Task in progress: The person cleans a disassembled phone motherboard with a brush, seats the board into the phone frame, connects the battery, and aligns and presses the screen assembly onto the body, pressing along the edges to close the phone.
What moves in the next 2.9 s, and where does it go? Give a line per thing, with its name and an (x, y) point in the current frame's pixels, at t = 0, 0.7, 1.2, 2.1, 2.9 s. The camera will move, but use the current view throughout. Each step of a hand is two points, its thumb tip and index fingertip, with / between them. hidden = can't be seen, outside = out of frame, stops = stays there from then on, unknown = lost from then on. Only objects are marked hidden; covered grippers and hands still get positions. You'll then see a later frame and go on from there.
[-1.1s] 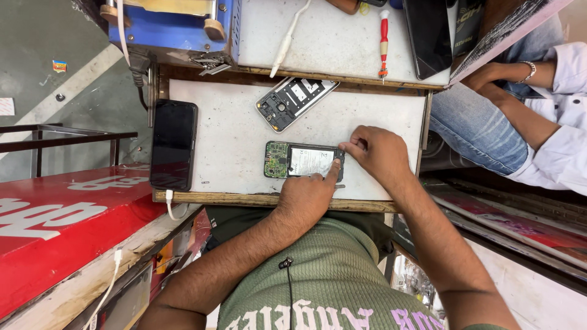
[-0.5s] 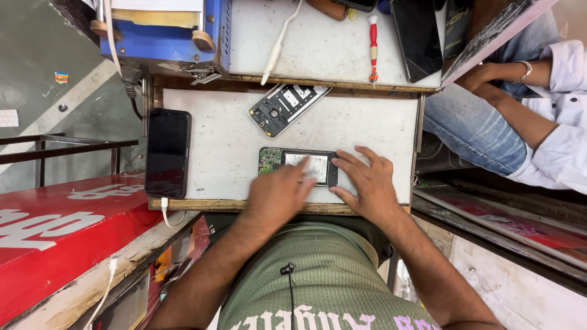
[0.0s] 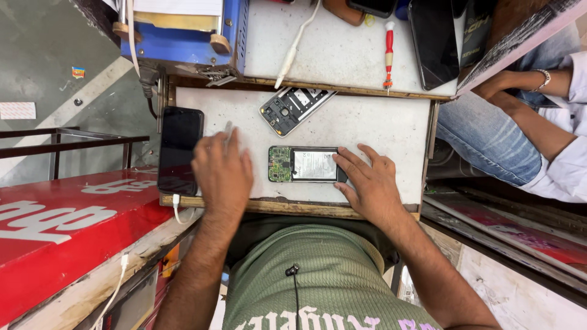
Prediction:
left hand: (250, 154)/(239, 129) (320, 189)/(311, 149) (331, 186)/(332, 146) (330, 179)/(333, 140) (327, 178)/(327, 138)
right hand: (337, 188)/(337, 157) (336, 189)/(342, 158) (337, 187)/(348, 155) (343, 167)/(347, 145) (335, 172)/(333, 150)

